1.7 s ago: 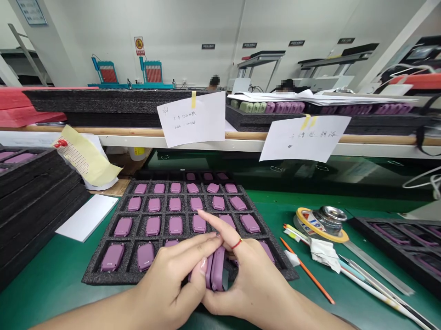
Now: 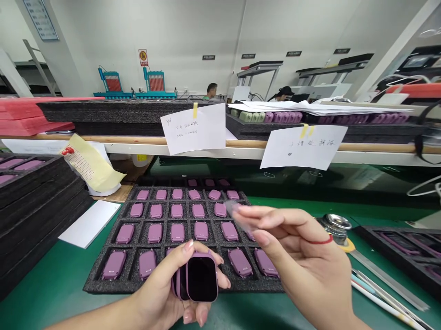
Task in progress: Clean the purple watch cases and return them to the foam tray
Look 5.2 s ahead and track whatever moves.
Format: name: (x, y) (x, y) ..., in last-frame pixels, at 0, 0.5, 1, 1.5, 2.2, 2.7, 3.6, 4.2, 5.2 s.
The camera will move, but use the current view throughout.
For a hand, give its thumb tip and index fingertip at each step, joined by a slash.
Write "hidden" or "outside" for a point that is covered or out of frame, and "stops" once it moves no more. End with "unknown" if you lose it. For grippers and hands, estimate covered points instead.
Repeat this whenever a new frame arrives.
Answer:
purple watch case: (203, 278) (202, 274) (199, 270) (204, 274) (220, 244) (219, 244) (217, 243) (217, 243) hidden
purple watch case: (183, 280) (183, 279) (186, 277) (184, 274) (188, 252) (195, 262) (198, 271) (198, 271) (203, 271)
purple watch case: (176, 280) (175, 280) (179, 279) (175, 276) (178, 268) (179, 271) (180, 278) (181, 280) (184, 277)
clear protective film: (234, 211) (216, 242) (201, 268) hidden hidden hidden hidden hidden hidden
clear protective film: hidden hidden hidden hidden (188, 251) (194, 261) (226, 230) (200, 270) hidden
left hand: (194, 238)/(215, 263) (197, 238)/(216, 263) (194, 236)/(206, 261) (192, 236)/(203, 254) (187, 225)/(201, 240) (189, 228)/(204, 260) (190, 231)/(215, 256) (191, 234)/(210, 257) (196, 234)/(209, 259)
right hand: (253, 228)/(258, 226) (233, 259)/(228, 263) (204, 316)/(199, 284) (204, 298)/(204, 247) (223, 248)/(217, 232) (199, 271)/(203, 277) (238, 237)/(235, 240) (216, 296)/(192, 295) (207, 277)/(200, 242)

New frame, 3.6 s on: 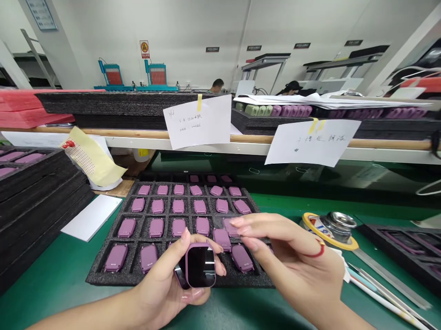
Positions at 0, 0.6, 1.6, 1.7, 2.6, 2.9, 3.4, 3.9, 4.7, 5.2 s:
purple watch case: (201, 266) (200, 267) (206, 266) (221, 233) stops
purple watch case: (182, 273) (183, 275) (186, 272) (185, 258) (203, 257) (205, 262) (206, 264) (206, 264) (205, 264) (201, 260)
clear protective film: (230, 226) (202, 266) hidden hidden hidden hidden hidden hidden hidden hidden
clear protective film: hidden hidden hidden hidden (203, 257) (233, 239) (232, 223) (222, 231) (219, 246) (204, 258)
left hand: (193, 226)/(218, 251) (193, 230)/(212, 252) (199, 229)/(212, 254) (201, 228)/(203, 239) (202, 228)/(215, 259) (199, 228)/(222, 255) (200, 230)/(229, 247) (195, 225)/(227, 249) (200, 230)/(225, 254) (196, 230)/(217, 251)
right hand: (243, 233)/(240, 237) (219, 292)/(194, 290) (209, 272)/(203, 237) (222, 242)/(217, 218) (207, 268)/(213, 270) (239, 234)/(241, 245) (243, 229)/(242, 224) (237, 250)/(226, 250) (235, 264)/(223, 267) (203, 294)/(198, 264)

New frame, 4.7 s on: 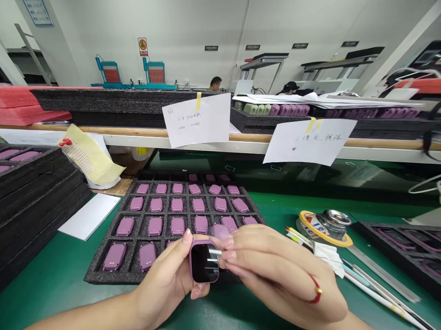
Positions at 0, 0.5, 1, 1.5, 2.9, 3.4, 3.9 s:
purple watch case: (205, 261) (201, 258) (204, 268) (226, 231) hidden hidden hidden
clear protective film: (218, 243) (203, 256) hidden hidden hidden hidden hidden
left hand: (199, 228)/(224, 251) (196, 228)/(216, 249) (198, 227)/(216, 256) (221, 259)/(213, 266) unknown
right hand: (234, 261)/(222, 264) (202, 291)/(197, 262) (201, 294)/(200, 243) (227, 242)/(219, 220) (155, 171)/(156, 167) (141, 191)/(142, 181) (226, 195)/(225, 183)

